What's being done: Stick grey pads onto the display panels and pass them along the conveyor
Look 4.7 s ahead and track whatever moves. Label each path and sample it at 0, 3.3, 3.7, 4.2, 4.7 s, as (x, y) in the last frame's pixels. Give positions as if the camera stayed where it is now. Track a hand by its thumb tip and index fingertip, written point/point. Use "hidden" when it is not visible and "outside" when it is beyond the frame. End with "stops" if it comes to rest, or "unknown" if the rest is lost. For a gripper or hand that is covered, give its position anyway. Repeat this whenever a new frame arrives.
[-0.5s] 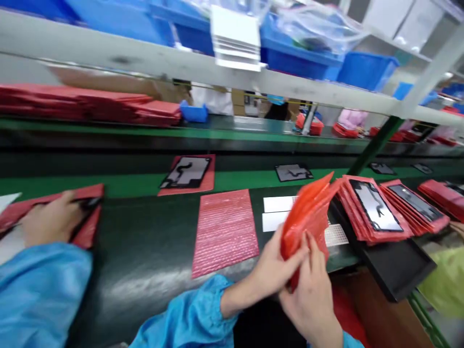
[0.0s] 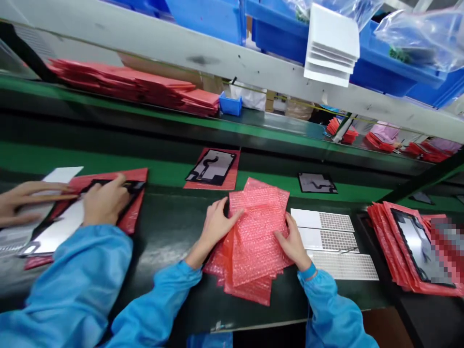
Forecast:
stack of red bubble-wrap bags: (257, 232) (252, 245) stops
black tweezers: hidden (334, 213) (335, 223) (332, 224) (332, 223)
display panel with flex cable: (318, 183) hidden (256, 239) (253, 231) (253, 231)
right hand: (277, 229)/(285, 211) (332, 213)/(329, 212) (331, 223)/(327, 225) (327, 226)/(325, 227) (327, 222)/(325, 225)

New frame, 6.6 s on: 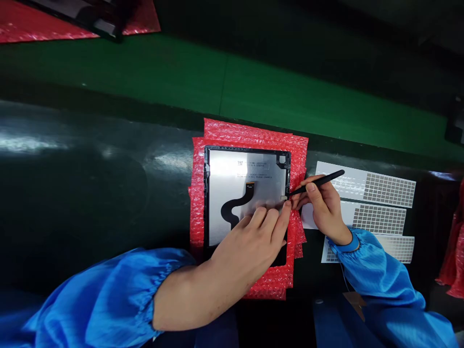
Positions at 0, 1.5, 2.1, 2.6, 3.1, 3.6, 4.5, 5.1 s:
black tweezers: (316, 184) (357, 248) (360, 244) (361, 244) (316, 208) (241, 169) (242, 167) (365, 196)
display panel with flex cable: (246, 204) (246, 204) (246, 204) (246, 204) (246, 204) (246, 204) (246, 204) (240, 223)
small grey pad: hidden hidden hidden hidden (270, 219) (206, 189) (205, 188) hidden
left hand: (276, 230)/(285, 204) (314, 315)/(322, 253) (313, 313)/(323, 252) (313, 309)/(325, 251) (279, 290)/(274, 225) (253, 279)/(252, 219) (249, 266)/(249, 221) (194, 204)/(192, 219)
right hand: (308, 184)/(303, 184) (347, 249)/(340, 243) (351, 245)/(343, 241) (354, 245)/(346, 241) (302, 208)/(301, 204) (220, 168)/(230, 174) (222, 160)/(234, 170) (358, 189)/(347, 190)

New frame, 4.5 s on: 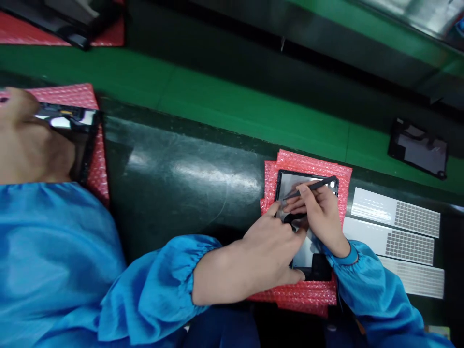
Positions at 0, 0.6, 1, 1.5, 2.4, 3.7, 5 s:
black tweezers: (309, 189) (402, 221) (409, 222) (395, 226) (442, 251) (412, 232) (363, 203)
display panel with flex cable: (304, 225) (305, 232) (314, 206) (313, 104) (323, 113) stops
display panel with flex cable: (418, 149) (418, 149) (418, 149) (418, 149) (367, 151) (309, 214) (309, 214)
red bubble-wrap bag: hidden (301, 237) (302, 208) (305, 114) (320, 118) stops
left hand: (303, 274)/(298, 234) (271, 214)/(265, 226) (311, 182)/(288, 147) (329, 77)/(318, 70) (381, 184)/(374, 173) (357, 279)/(368, 247) (330, 240)/(333, 218)
right hand: (300, 183)/(298, 190) (398, 214)/(383, 214) (410, 219)/(389, 215) (393, 225)/(379, 219) (437, 248)/(436, 228) (410, 231)/(393, 228) (361, 201)/(347, 202)

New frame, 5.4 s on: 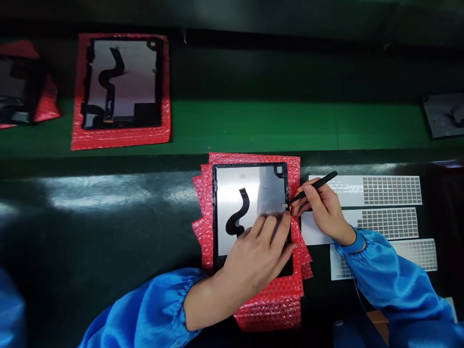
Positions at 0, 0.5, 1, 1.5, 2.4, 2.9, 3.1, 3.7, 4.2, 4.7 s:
black tweezers: (312, 188) (313, 187) (317, 185) (391, 225) (365, 261) (383, 256) (344, 221) (246, 176) (245, 175) (249, 174)
small grey pad: hidden hidden hidden hidden hidden (343, 260) (299, 232) (217, 194) stops
left hand: (290, 240)/(287, 214) (291, 240)/(288, 212) (294, 238)/(288, 206) (299, 236)/(293, 204) (322, 324)/(333, 269) (331, 345)/(332, 281) (295, 292)/(282, 249) (268, 264)/(256, 224) (263, 246)/(254, 219) (265, 276)/(254, 218)
right hand: (306, 185)/(299, 191) (306, 185)/(299, 191) (310, 182)/(302, 188) (386, 224)/(371, 220) (355, 262)/(348, 261) (378, 250)/(367, 251) (331, 214)/(327, 221) (229, 176)/(234, 182) (228, 176)/(233, 182) (231, 172)/(238, 179)

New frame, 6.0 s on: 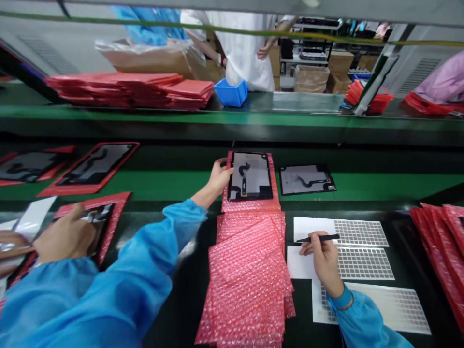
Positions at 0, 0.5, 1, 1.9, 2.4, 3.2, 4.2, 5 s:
black tweezers: (318, 239) (316, 241) (340, 236) (356, 232) (356, 247) (356, 241) (354, 243) (306, 223)
display panel with flex cable: (250, 176) (175, 184) stops
display panel with flex cable: (307, 179) (307, 179) (296, 175) (256, 270) (251, 258) stops
red bubble-wrap bag: (251, 182) (175, 187) stops
left hand: (237, 164)/(233, 160) (277, 175)/(271, 176) (277, 162)/(273, 161) (276, 228)/(275, 220) (335, 307)/(330, 268) (334, 313)/(332, 270) (320, 316)/(318, 274) (309, 304)/(302, 282)
right hand: (314, 233)/(310, 237) (311, 236)/(306, 240) (335, 229)/(329, 230) (352, 227)/(350, 231) (347, 244)/(345, 249) (350, 237)/(350, 243) (349, 240)/(350, 246) (302, 218)/(305, 225)

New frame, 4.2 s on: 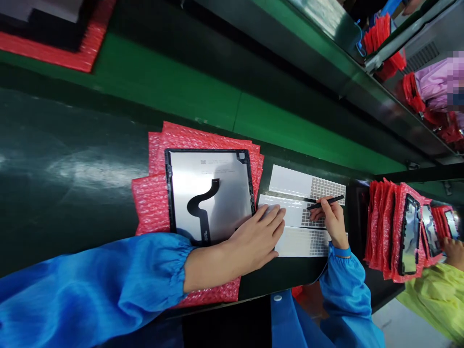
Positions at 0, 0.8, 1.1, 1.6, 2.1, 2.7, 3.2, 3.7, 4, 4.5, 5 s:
black tweezers: (325, 202) (294, 175) (271, 168) (269, 168) (269, 168) (323, 181) (306, 250) (302, 248) (306, 245) (237, 184) (206, 169)
display panel with flex cable: (211, 199) (211, 199) (211, 199) (211, 199) (211, 199) (211, 199) (211, 199) (211, 199) (211, 199) (212, 203) (197, 196)
small grey pad: hidden (268, 192) (248, 188) (247, 189) (247, 189) (247, 188) (247, 187) (247, 187) (247, 187) hidden hidden
small grey pad: hidden hidden hidden hidden hidden hidden hidden hidden (282, 253) (196, 201) (171, 188)
left hand: (278, 253)/(284, 222) (276, 248)/(271, 229) (247, 224)/(250, 199) (247, 225)/(249, 197) (247, 225)/(250, 192) (246, 222)/(247, 186) (267, 307)/(280, 261) (261, 296)/(277, 258) (259, 298)/(278, 257) (198, 241)/(223, 212) (204, 238)/(220, 216)
right hand: (322, 199)/(318, 203) (294, 168)/(289, 177) (264, 162)/(263, 172) (262, 163)/(262, 173) (262, 164)/(262, 174) (323, 173)/(313, 181) (298, 249)/(291, 249) (293, 248)/(288, 247) (301, 242)/(296, 246) (222, 179)/(229, 187) (187, 164)/(195, 173)

